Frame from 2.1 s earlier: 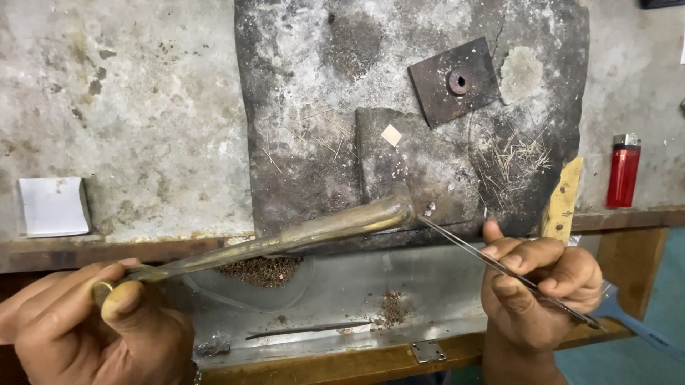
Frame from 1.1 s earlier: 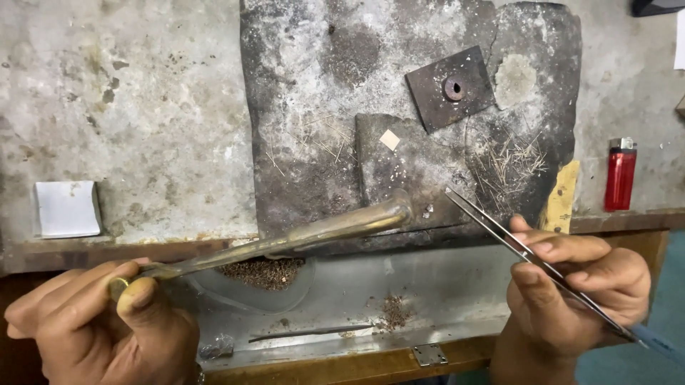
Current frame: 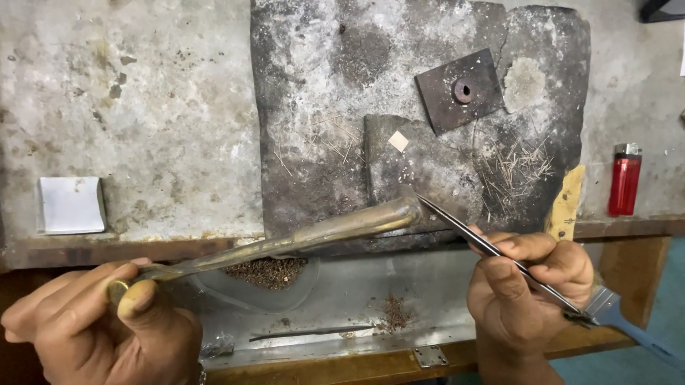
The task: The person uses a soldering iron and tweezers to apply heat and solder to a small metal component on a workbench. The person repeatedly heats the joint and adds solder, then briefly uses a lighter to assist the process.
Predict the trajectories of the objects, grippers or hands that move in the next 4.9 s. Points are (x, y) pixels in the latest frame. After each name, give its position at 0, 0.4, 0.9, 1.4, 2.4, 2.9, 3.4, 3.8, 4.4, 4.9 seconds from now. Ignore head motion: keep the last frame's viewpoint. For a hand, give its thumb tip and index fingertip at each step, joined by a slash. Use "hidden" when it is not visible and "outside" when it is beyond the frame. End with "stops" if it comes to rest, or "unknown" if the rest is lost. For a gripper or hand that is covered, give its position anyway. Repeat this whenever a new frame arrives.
brass soldering torch: (278, 244) (284, 243) (282, 242) (277, 244) (318, 256) (320, 257) (324, 255) (316, 254) (300, 251) (299, 254)
steel tweezers: (506, 260) (503, 258) (503, 260) (504, 259) (524, 278) (519, 278) (522, 280) (519, 278) (516, 274) (513, 278)
left hand: (137, 279)/(127, 274) (146, 273)/(131, 274) (149, 273)/(133, 273) (133, 277)/(133, 274) (191, 275)/(173, 269) (189, 276)/(171, 268) (191, 272)/(176, 267) (182, 270)/(169, 266) (169, 275)/(158, 265) (161, 275)/(153, 273)
right hand: (498, 264)/(534, 273) (494, 262)/(529, 271) (493, 261)/(530, 270) (499, 266)/(537, 273) (522, 285)/(554, 296) (516, 291)/(547, 294) (511, 289)/(545, 294) (513, 290)/(545, 294) (520, 289)/(550, 297) (505, 290)/(543, 298)

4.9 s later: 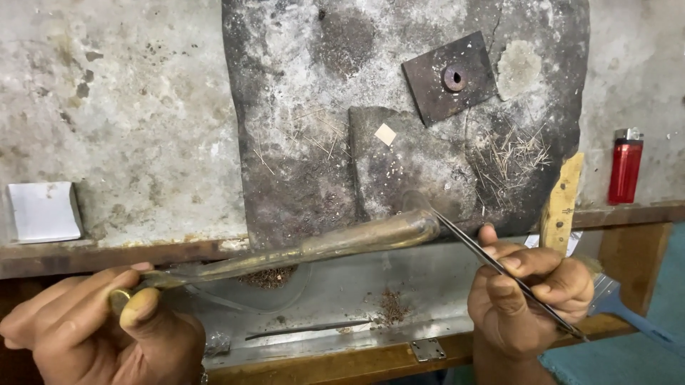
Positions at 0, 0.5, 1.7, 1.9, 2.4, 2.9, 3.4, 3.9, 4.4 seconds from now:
brass soldering torch: (286, 255) (291, 254) (284, 251) (280, 249) (273, 250) (279, 253) (277, 253) (273, 249) (274, 242)
steel tweezers: (508, 274) (509, 272) (508, 270) (507, 268) (506, 274) (512, 277) (543, 274) (569, 258) (573, 274)
left hand: (139, 282)/(132, 280) (145, 283)/(135, 277) (142, 278)/(144, 276) (137, 279)/(141, 273) (123, 281)/(140, 277) (139, 282)/(142, 274) (133, 286)/(136, 275) (124, 282)/(117, 281) (135, 277)/(120, 276)
right hand: (500, 285)/(539, 293) (505, 280)/(538, 288) (505, 280)/(536, 285) (505, 279)/(537, 285) (497, 286)/(533, 290) (501, 289)/(536, 292) (532, 284)/(572, 288) (540, 255)/(597, 266) (556, 270)/(616, 283)

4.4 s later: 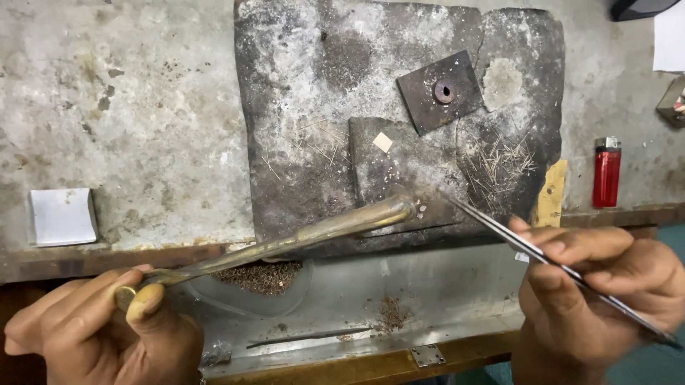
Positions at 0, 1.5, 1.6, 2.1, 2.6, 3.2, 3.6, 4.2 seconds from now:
brass soldering torch: (278, 244) (296, 233) (296, 233) (295, 231) (295, 230) (307, 262) (317, 260) (321, 259)
steel tweezers: (558, 267) (510, 247) (510, 246) (507, 249) (507, 247) (514, 265) (512, 269) (514, 272)
left hand: (148, 276)/(133, 276) (165, 267)/(150, 270) (167, 266)/(150, 269) (172, 264)/(150, 268) (172, 263)/(151, 269) (174, 283)/(156, 277) (185, 281)/(166, 273) (186, 277)/(169, 274)
right hand: (542, 264)/(597, 274) (504, 246)/(535, 255) (500, 246)/(533, 255) (497, 247)/(531, 254) (496, 247)/(530, 253) (518, 275)/(544, 280) (513, 277)/(538, 283) (509, 276)/(536, 284)

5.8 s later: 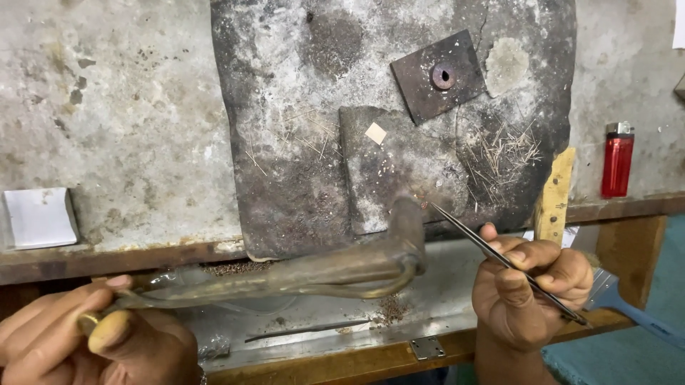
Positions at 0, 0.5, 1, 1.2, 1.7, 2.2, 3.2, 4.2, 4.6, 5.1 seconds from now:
brass soldering torch: (268, 281) (316, 264) (316, 260) (314, 262) (285, 272) (256, 264) (270, 247) (270, 246) (267, 246) (274, 244)
steel tweezers: (510, 264) (515, 271) (514, 270) (513, 269) (510, 268) (548, 251) (549, 233) (528, 259) (545, 254) (524, 304)
left hand: (104, 309)/(87, 299) (173, 287)/(156, 279) (174, 286)/(157, 278) (168, 283)/(153, 278) (136, 300)/(119, 286) (99, 298)/(93, 287) (130, 283)/(117, 278) (129, 284)/(114, 280) (128, 284)/(112, 280) (129, 279)/(113, 285)
right hand: (511, 276)/(540, 283) (511, 276)/(540, 284) (510, 275)/(539, 283) (510, 275)/(539, 283) (509, 276)/(539, 283) (534, 256)/(579, 263) (521, 236)/(580, 232) (496, 255)/(544, 268) (516, 242)/(572, 261) (511, 300)/(560, 320)

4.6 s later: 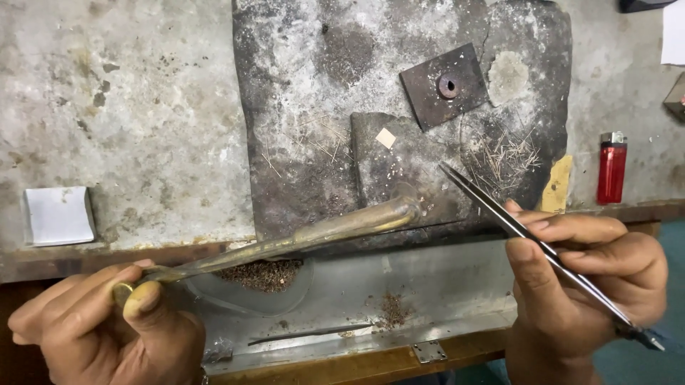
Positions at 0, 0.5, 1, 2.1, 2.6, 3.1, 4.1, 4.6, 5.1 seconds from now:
brass soldering torch: (278, 245) (284, 244) (262, 247) (265, 249) (264, 249) (237, 255) (303, 267) (310, 265) (313, 262)
steel tweezers: (547, 253) (527, 300) (494, 251) (492, 253) (491, 252) (506, 261) (509, 273) stops
left hand: (146, 278)/(129, 275) (146, 274)/(129, 281) (125, 275)/(132, 281) (130, 273)/(135, 280) (121, 271)/(135, 283) (76, 308)/(69, 297) (166, 279)/(154, 280) (171, 277)/(156, 275) (177, 275)/(168, 271)
right hand: (519, 243)/(572, 260) (515, 297)/(562, 314) (488, 253)/(524, 259) (483, 258)/(519, 264) (482, 259)/(517, 264) (508, 274)/(535, 274) (506, 284)/(537, 288) stops

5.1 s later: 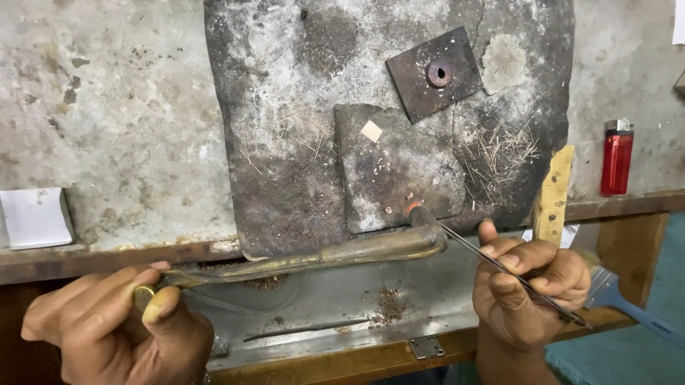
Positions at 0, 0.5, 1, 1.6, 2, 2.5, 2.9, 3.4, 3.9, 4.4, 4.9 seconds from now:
brass soldering torch: (303, 261) (291, 260) (259, 261) (245, 263) (189, 259) (101, 227) (120, 226) (216, 260) (238, 248) (248, 248) (266, 256)
steel tweezers: (512, 274) (508, 271) (507, 272) (500, 275) (550, 317) (441, 222) (471, 227) (557, 218) (556, 212) (543, 283) (515, 250)
left hand: (160, 277)/(152, 273) (143, 279)/(134, 279) (104, 299)/(100, 290) (80, 306)/(77, 295) outside/(9, 321) outside outside (15, 337)/(34, 314) (70, 308)/(88, 292) (94, 301)/(82, 295) (115, 289)/(104, 291)
right hand: (502, 282)/(535, 288) (501, 282)/(535, 287) (504, 287)/(538, 288) (496, 290)/(531, 291) (539, 316)/(610, 333) (386, 212)/(450, 223) (422, 209)/(482, 226) (520, 200)/(586, 217) (511, 189)/(578, 205) (532, 275)/(583, 280) (513, 259)/(546, 256)

